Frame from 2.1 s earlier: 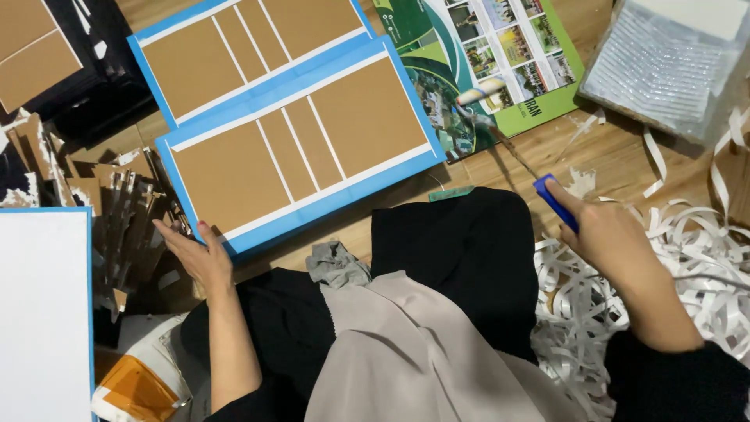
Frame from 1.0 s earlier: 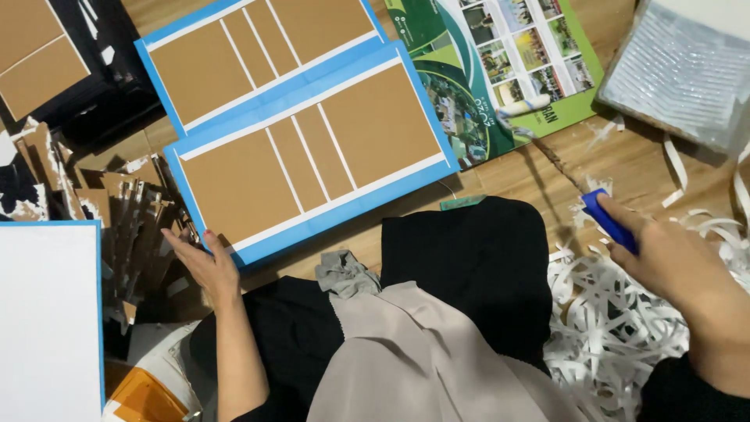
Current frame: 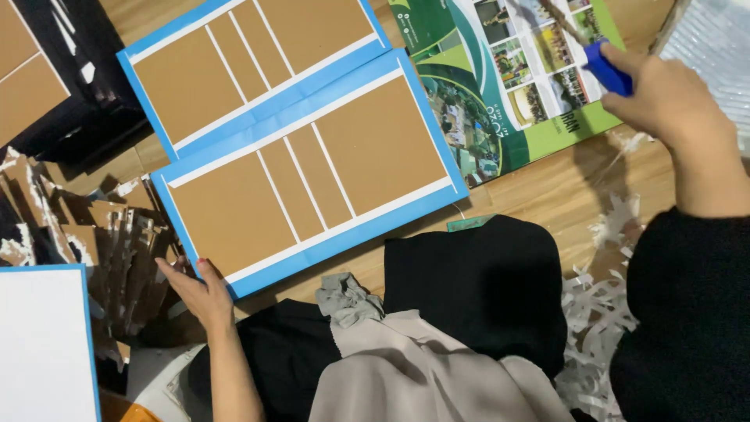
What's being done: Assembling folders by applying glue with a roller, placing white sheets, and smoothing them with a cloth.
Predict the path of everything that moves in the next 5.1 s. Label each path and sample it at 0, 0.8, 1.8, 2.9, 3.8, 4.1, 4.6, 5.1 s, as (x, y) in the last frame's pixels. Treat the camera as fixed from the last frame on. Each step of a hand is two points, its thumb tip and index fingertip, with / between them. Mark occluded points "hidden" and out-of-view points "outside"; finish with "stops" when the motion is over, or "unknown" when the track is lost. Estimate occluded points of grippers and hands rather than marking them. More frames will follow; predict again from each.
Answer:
glue roller with blue handle: (580, 40) (601, 38) (650, 122) (663, 195) (582, 229) (535, 157) (473, 19) (539, 154)
left hand: (198, 264)/(157, 262) (202, 267)/(161, 262) (203, 273)/(160, 267) (200, 280)/(157, 271) (200, 277)/(160, 268) (203, 277)/(160, 270) (200, 271)/(161, 264) (197, 274)/(158, 265)
right hand: (610, 97)/(600, 42) (614, 91)/(627, 57) (703, 202)/(698, 134) (725, 291)/(717, 217) (652, 330)/(620, 261) (576, 240)/(560, 186) (487, 61)/(470, 11) (585, 237)/(564, 177)

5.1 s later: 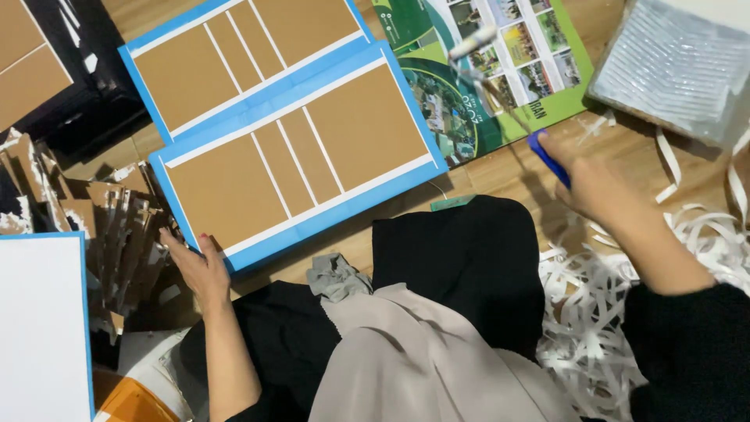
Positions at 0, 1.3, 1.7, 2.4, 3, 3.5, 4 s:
glue roller with blue handle: (519, 122) (666, 100) (656, 104) stops
white sheet with photo-printed reverse: (502, 49) (502, 49) (502, 49) (508, 49) (510, 51) (502, 14) (487, 41)
left hand: (200, 238)/(161, 231) (195, 248)/(152, 242) (203, 239)/(162, 230) (205, 228)/(169, 220) (207, 229)/(174, 219) (249, 187)/(244, 168) (442, 105)/(442, 103)
right hand: (562, 186)/(541, 134) (619, 152)/(657, 138) (602, 115)/(601, 112) (531, 111)/(526, 93) (543, 99)/(530, 92) (551, 61)/(544, 57) (501, 122)/(504, 116)

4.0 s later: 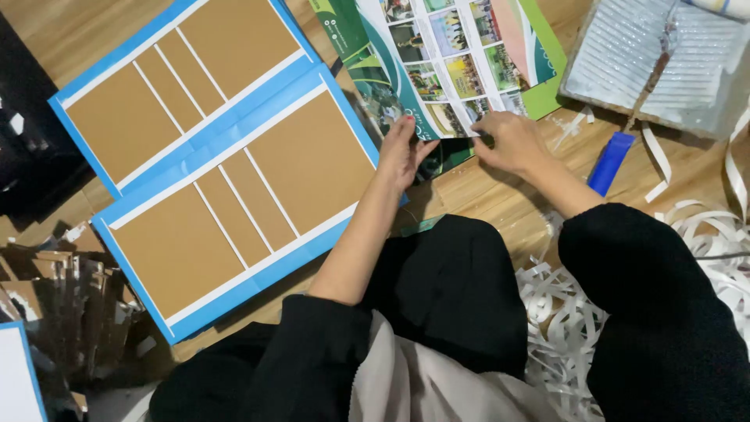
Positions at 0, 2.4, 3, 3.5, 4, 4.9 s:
white sheet with photo-printed reverse: (445, 53) (204, 118) (203, 220) (229, 210) (230, 206) (233, 202)
left hand: (408, 121)/(410, 117) outside (52, 293)/(61, 293) (126, 272)/(131, 283) (138, 269)/(136, 281) (142, 262)/(140, 276)

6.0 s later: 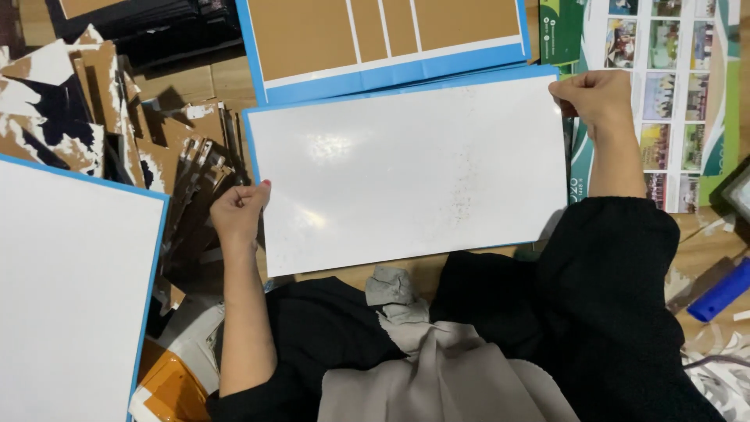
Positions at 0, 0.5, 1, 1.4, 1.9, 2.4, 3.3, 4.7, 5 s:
left hand: (265, 183)/(261, 198) (263, 183)/(260, 196) (265, 182)/(261, 197) (264, 184)/(260, 200) (261, 185)/(258, 202) (264, 189)/(259, 198) (262, 188)/(259, 202) (291, 281)/(260, 229) (271, 259)/(251, 226)
right hand: (550, 87)/(563, 95) (551, 85)/(564, 101) (550, 84)/(560, 97) (554, 85)/(563, 93) (561, 203)/(563, 183) (564, 218)/(570, 220) (561, 229)/(562, 229) stops

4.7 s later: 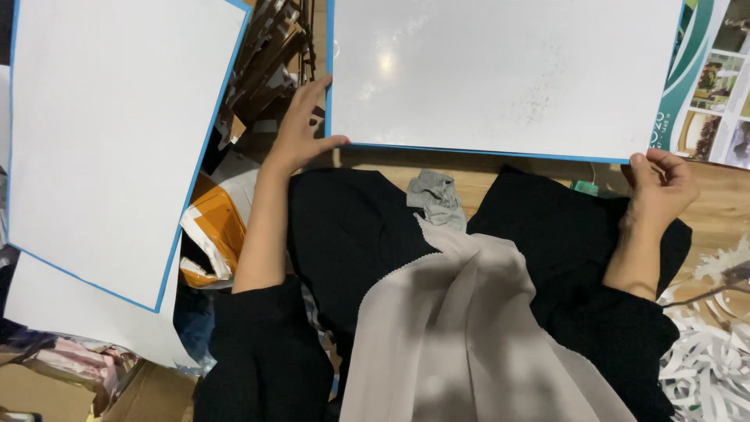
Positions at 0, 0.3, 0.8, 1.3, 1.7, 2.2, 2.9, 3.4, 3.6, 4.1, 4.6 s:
white sheet with photo-printed reverse: (498, 64) (494, 62) (476, 60) (468, 67) (471, 65) (471, 62) (490, 51) (498, 53) stops
left hand: (350, 139)/(330, 77) (335, 111)/(322, 74) (588, 168)/(623, 112) (594, 169)/(626, 112) (598, 166)/(626, 113) (597, 164)/(624, 115) (450, 71)/(434, 17) (437, 68)/(406, 18) (453, 57)/(431, 5) outside (447, 56)/(420, 8)
right hand: (637, 155)/(647, 155) (635, 154)/(645, 152) (633, 145)/(637, 151) (630, 143)/(631, 150) (629, 144)/(631, 150) (627, 146)/(630, 153) (639, 135)/(643, 141) (686, 130)/(688, 125) (560, 65)/(603, 24) outside (452, 91)/(491, 37)

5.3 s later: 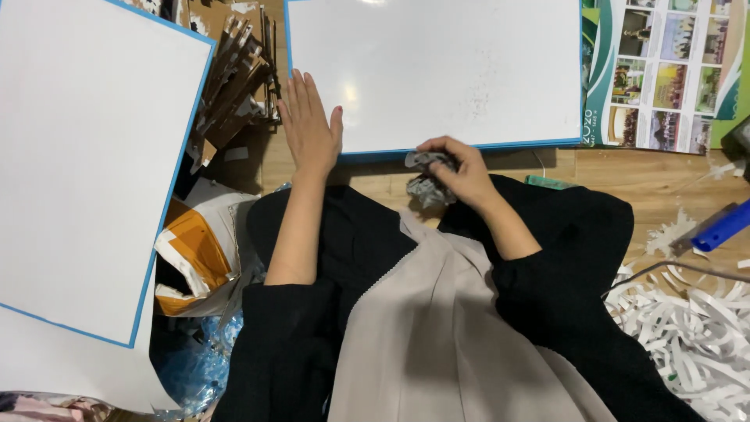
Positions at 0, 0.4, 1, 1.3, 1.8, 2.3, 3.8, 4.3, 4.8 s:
grey cloth: (430, 177) (408, 144) (435, 150) (359, 162) (302, 106) (354, 92) (354, 134) (510, 60) (511, 142)
left hand: (338, 105)/(305, 75) (331, 105)/(307, 75) (292, 64)/(281, 46) (291, 57)/(279, 41) (262, 114)/(260, 104) (310, 98)/(263, 80) (341, 129)/(272, 78) (347, 119)/(269, 73) (453, 100)/(427, 52)
right hand: (432, 163)/(419, 150) (351, 163)/(358, 114) (374, 163)/(389, 116) (296, 176)/(302, 152) (305, 130)/(285, 95) (335, 31)/outside (332, 108)/(308, 80) outside (529, 96)/(561, 62)

